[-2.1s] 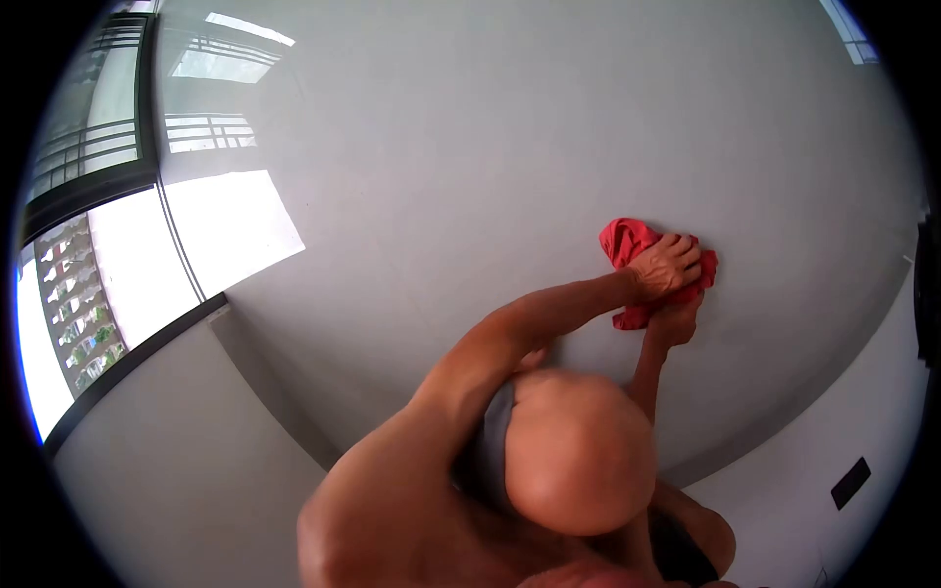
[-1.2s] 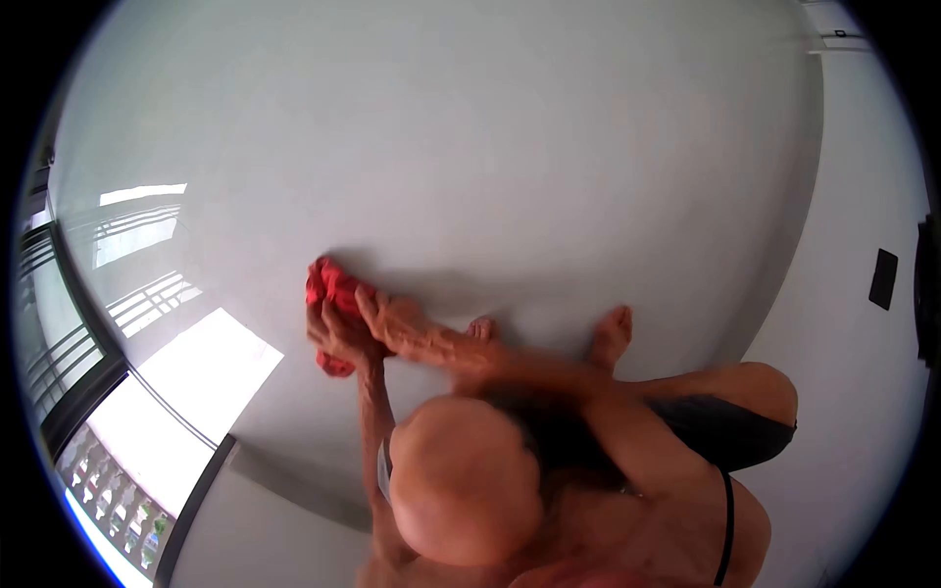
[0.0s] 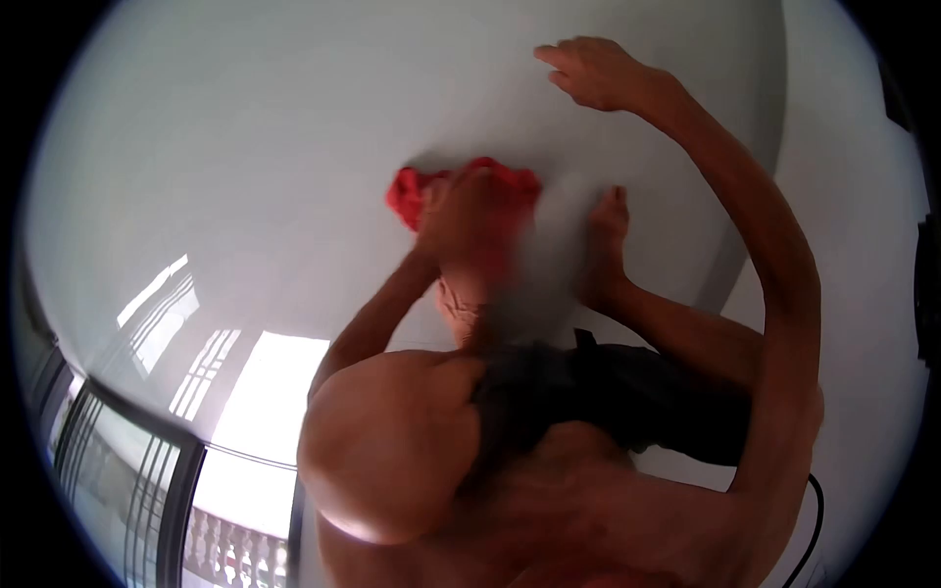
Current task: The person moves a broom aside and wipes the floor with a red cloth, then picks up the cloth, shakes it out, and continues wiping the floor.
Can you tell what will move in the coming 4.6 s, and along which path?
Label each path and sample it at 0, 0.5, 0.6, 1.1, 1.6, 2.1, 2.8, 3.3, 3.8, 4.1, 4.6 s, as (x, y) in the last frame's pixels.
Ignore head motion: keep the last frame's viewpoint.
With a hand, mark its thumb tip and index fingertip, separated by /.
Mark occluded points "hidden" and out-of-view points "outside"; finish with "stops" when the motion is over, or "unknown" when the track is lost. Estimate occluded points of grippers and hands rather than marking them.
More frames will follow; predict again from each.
red cloth: (466, 204) (295, 192) (301, 179) (422, 120) (565, 100) (601, 96) outside (219, 92) outside (562, 57) (453, 60)
left hand: (484, 227)/(488, 198) (290, 173)/(267, 176) (300, 152)/(275, 159) (448, 117)/(424, 91) (565, 119)/(586, 95) (614, 132)/(638, 106) outside (227, 88)/(211, 82) (495, 8)/outside (573, 74)/(587, 51) (464, 77)/(474, 50)
right hand: (557, 73)/(561, 67) (670, 39)/(667, 28) (649, 78)/(643, 61) (469, 166)/(450, 111) (574, 127)/(599, 95) (625, 147)/(637, 112) (501, 6)/outside (427, 45)/(419, 6) (590, 37)/(595, 28) (660, 60)/(666, 44) (485, 59)/(495, 50)

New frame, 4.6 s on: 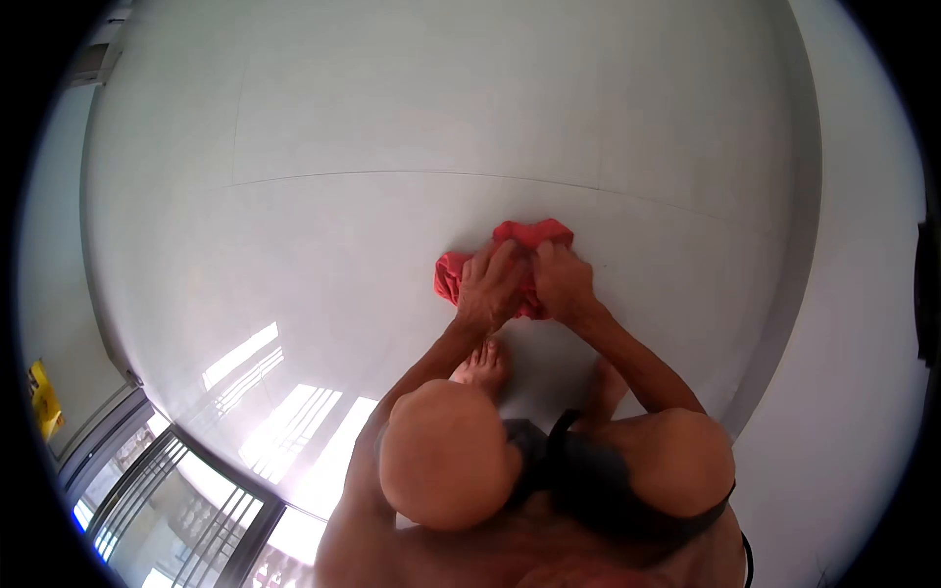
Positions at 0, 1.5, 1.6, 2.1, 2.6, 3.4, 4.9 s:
red cloth: (507, 268) (498, 192) (498, 201) (507, 244) (539, 260) (599, 225) (411, 151)
left hand: (519, 281)/(525, 257) (508, 205)/(519, 177) (508, 224)/(524, 192) (479, 253)/(511, 224) (514, 279)/(539, 256) (581, 233)/(608, 215) (397, 161)/(390, 133)
right hand: (536, 261)/(544, 252) (521, 205)/(531, 192) (522, 216)/(533, 208) (508, 247)/(527, 227) (524, 276)/(552, 253) (595, 233)/(615, 215) (404, 166)/(407, 131)

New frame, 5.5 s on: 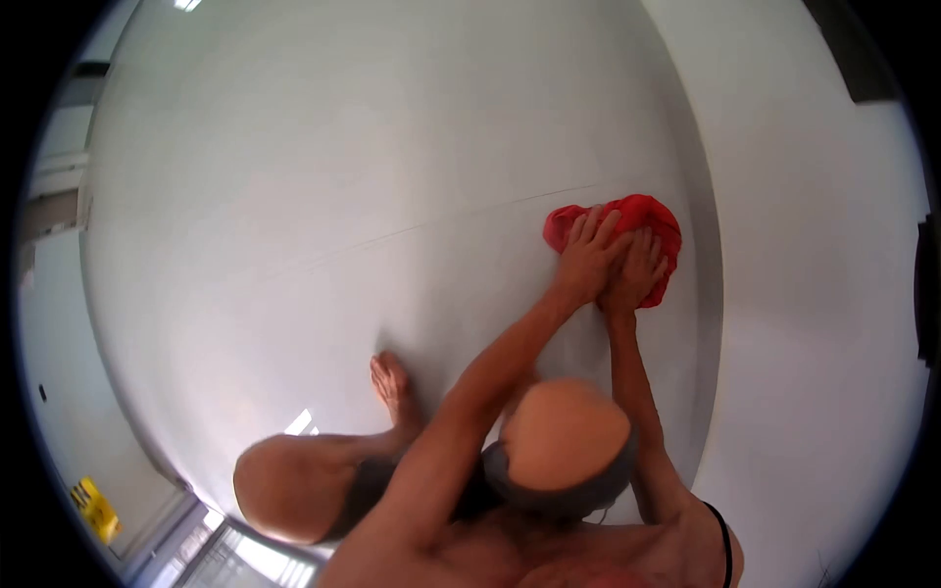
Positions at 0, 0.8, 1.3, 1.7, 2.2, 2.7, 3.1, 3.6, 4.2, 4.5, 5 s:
red cloth: (620, 245) (422, 199) (342, 245) (339, 283) (361, 272) (366, 268) (352, 259) (336, 268) (314, 268) (296, 291) (133, 191)
left hand: (619, 256)/(630, 234) (418, 216)/(392, 195) (324, 240)/(311, 217) (312, 281)/(298, 256) (334, 267)/(319, 242) (342, 263)/(327, 240) (337, 255)/(318, 232) (333, 265)/(315, 236) (329, 276)/(319, 244) (303, 317)/(303, 283) (132, 199)/(129, 175)
right hand: (617, 250)/(639, 229) (409, 210)/(406, 183) (349, 269)/(343, 245) (557, 268)/(563, 282) (572, 257)/(583, 272) (568, 254)/(581, 270) (572, 257)/(581, 262) (356, 304)/(364, 268) (338, 273)/(323, 238) (320, 312)/(319, 279) (134, 185)/(128, 163)

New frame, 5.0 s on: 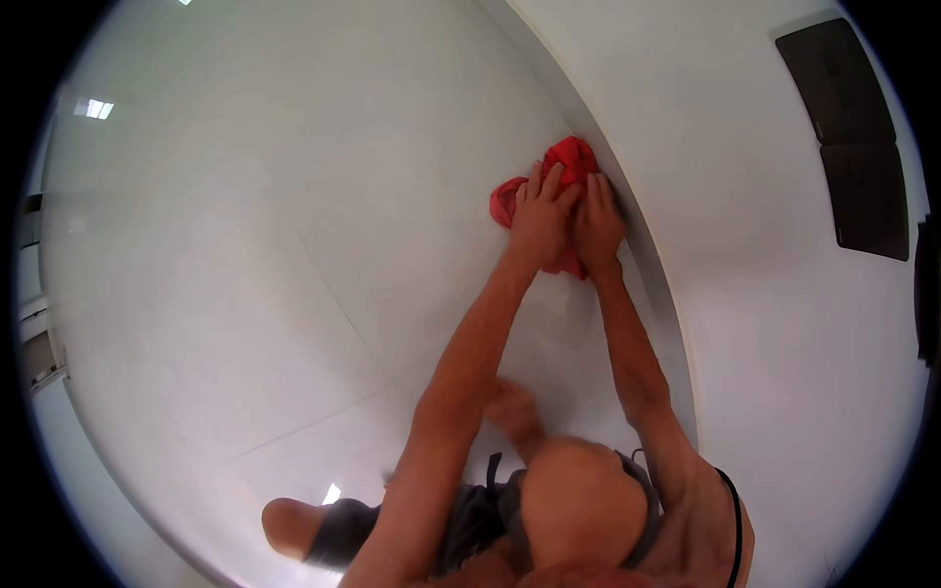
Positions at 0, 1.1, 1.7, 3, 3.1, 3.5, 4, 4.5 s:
red cloth: (556, 203) (45, 300) hidden hidden hidden hidden hidden hidden
left hand: (564, 211)/(575, 183) (46, 308)/(42, 295) unknown
right hand: (582, 195)/(591, 169) (46, 298)/(43, 285) unknown

